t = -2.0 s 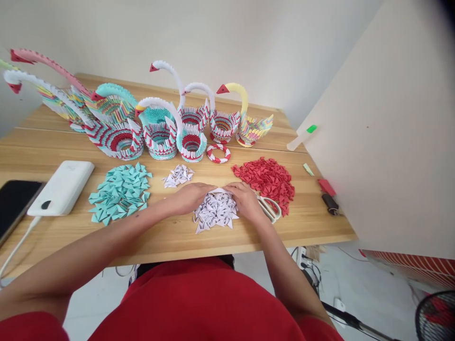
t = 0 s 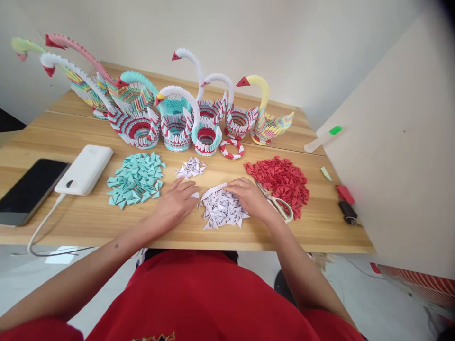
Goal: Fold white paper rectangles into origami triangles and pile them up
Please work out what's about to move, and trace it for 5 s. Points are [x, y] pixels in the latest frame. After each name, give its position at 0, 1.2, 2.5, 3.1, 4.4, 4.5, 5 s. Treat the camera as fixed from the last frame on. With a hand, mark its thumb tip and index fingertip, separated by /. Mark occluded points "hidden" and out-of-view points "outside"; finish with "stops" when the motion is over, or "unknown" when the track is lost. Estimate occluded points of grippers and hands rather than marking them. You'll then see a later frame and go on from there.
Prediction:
white paper rectangle: hidden hidden [183, 197] [183, 196] [232, 153] [234, 155] [230, 164]
left hand: [196, 201]/[199, 204] [216, 222]/[217, 214] [189, 165]/[194, 162] [190, 174]/[197, 171] [188, 186]/[192, 174] [194, 177]/[200, 166] [200, 177]/[204, 172]
right hand: [238, 192]/[221, 190] [223, 222]/[231, 192] [190, 206]/[187, 196] [190, 198]/[191, 203] [236, 156]/[237, 143] [238, 157]/[238, 145] [236, 164]/[230, 156]

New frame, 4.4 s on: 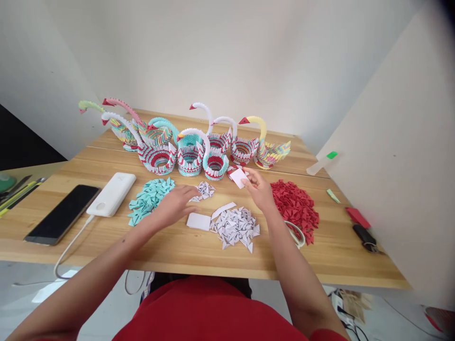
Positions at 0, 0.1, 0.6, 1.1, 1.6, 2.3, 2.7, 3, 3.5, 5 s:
white paper rectangle: [239, 177] [241, 179] [238, 187] [236, 188] [238, 188] [234, 205] [234, 206] [233, 207] [250, 185] [233, 188]
left hand: [200, 208]/[204, 197] [205, 199]/[210, 189] [210, 200]/[213, 195] [207, 190]/[208, 191] [214, 181]/[215, 183] [230, 200]/[244, 190] [230, 201]/[236, 203] [231, 200]/[237, 202] [230, 205]/[227, 208] [201, 188]/[202, 183]
right hand: [243, 180]/[242, 169] [245, 181]/[244, 171] [243, 187]/[237, 180] [243, 188]/[236, 181] [244, 188]/[237, 181] [236, 201]/[232, 201] [239, 200]/[234, 202] [239, 200]/[232, 202] [256, 183]/[250, 177] [239, 192]/[237, 192]

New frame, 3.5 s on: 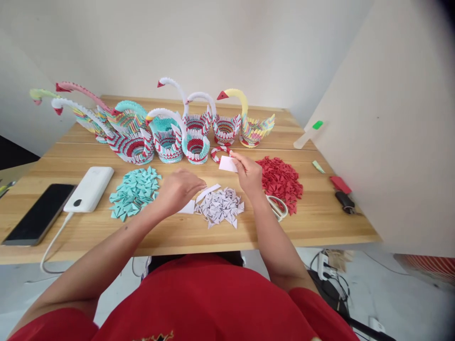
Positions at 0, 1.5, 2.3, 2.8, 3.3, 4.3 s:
white paper rectangle: [228, 164] [211, 169] stops
left hand: [206, 186]/[206, 189] [180, 173]/[181, 168] [189, 174]/[193, 171] [198, 176]/[199, 176] [190, 171]/[195, 167] [180, 172]/[184, 169]
right hand: [233, 161]/[227, 155] [218, 172]/[216, 173] stops

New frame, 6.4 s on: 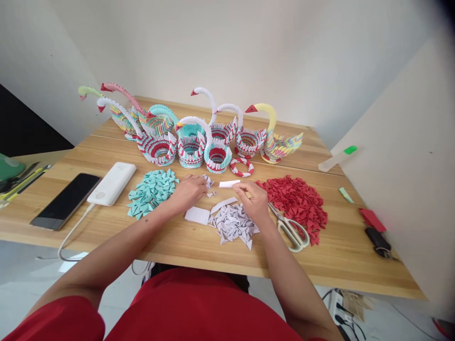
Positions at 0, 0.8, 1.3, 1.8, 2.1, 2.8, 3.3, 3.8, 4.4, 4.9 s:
white paper rectangle: [229, 184] [230, 183] [227, 187] [223, 191] [221, 190] [222, 191] [222, 193] [221, 192] [224, 190] [222, 188]
left hand: [207, 192]/[205, 193] [209, 196]/[211, 198] [212, 182]/[217, 184] [219, 189]/[220, 192] [222, 197]/[223, 191] [219, 195]/[220, 199] [219, 196]/[218, 200] [219, 193]/[216, 199] [220, 195]/[216, 201] [214, 184]/[212, 192]
right hand: [236, 188]/[233, 189] [236, 188]/[232, 190] [233, 191]/[230, 191] [230, 192]/[229, 193] [230, 192]/[230, 185] [229, 192]/[227, 188] [229, 192]/[227, 188] [226, 194]/[228, 176] [226, 193]/[228, 177] [226, 193]/[225, 179]

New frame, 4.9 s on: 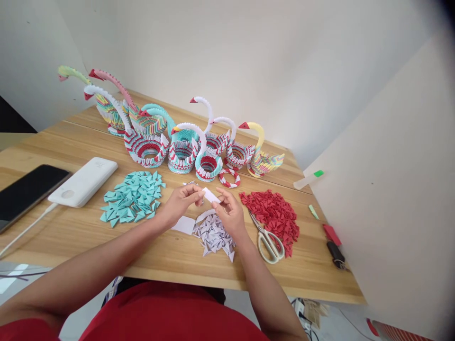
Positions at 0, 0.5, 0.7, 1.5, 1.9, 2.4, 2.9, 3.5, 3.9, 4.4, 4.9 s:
white paper rectangle: [211, 197] [204, 188] [209, 197] [212, 205] [211, 206] [211, 206] [213, 209] [213, 210] [213, 205] [210, 200] [211, 202]
left hand: [205, 192]/[201, 201] [205, 192]/[200, 201] [206, 196]/[202, 206] [209, 207]/[202, 216] [212, 207]/[205, 211] [210, 207]/[204, 212] [211, 208]/[206, 214] [213, 210]/[209, 213] [211, 203]/[209, 201] [207, 197]/[209, 192] [208, 205]/[213, 197]
right hand: [214, 203]/[215, 189] [216, 202]/[215, 188] [220, 201]/[216, 191] [214, 203]/[214, 202] [214, 204]/[212, 203] [213, 205]/[211, 203] [217, 204]/[214, 207] [215, 204]/[215, 208] [218, 203]/[216, 195] [218, 204]/[211, 206] [218, 205]/[211, 207]

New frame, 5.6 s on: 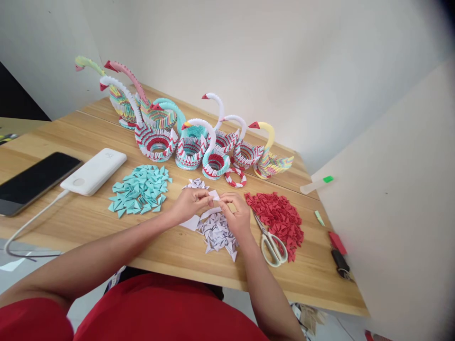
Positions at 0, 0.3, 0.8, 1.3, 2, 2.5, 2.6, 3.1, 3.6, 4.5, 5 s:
white paper rectangle: [215, 196] [216, 197] [216, 197] [215, 203] [211, 202] [212, 202] [212, 202] [212, 203] [210, 202] [214, 204] [214, 206]
right hand: [221, 201]/[219, 202] [221, 200]/[222, 203] [219, 201]/[222, 190] [220, 201]/[219, 200] [222, 204]/[213, 201] [219, 200]/[216, 198] [219, 201]/[216, 200] [221, 204]/[212, 201] [221, 203]/[211, 202] [218, 200]/[218, 203] [218, 201]/[218, 203]

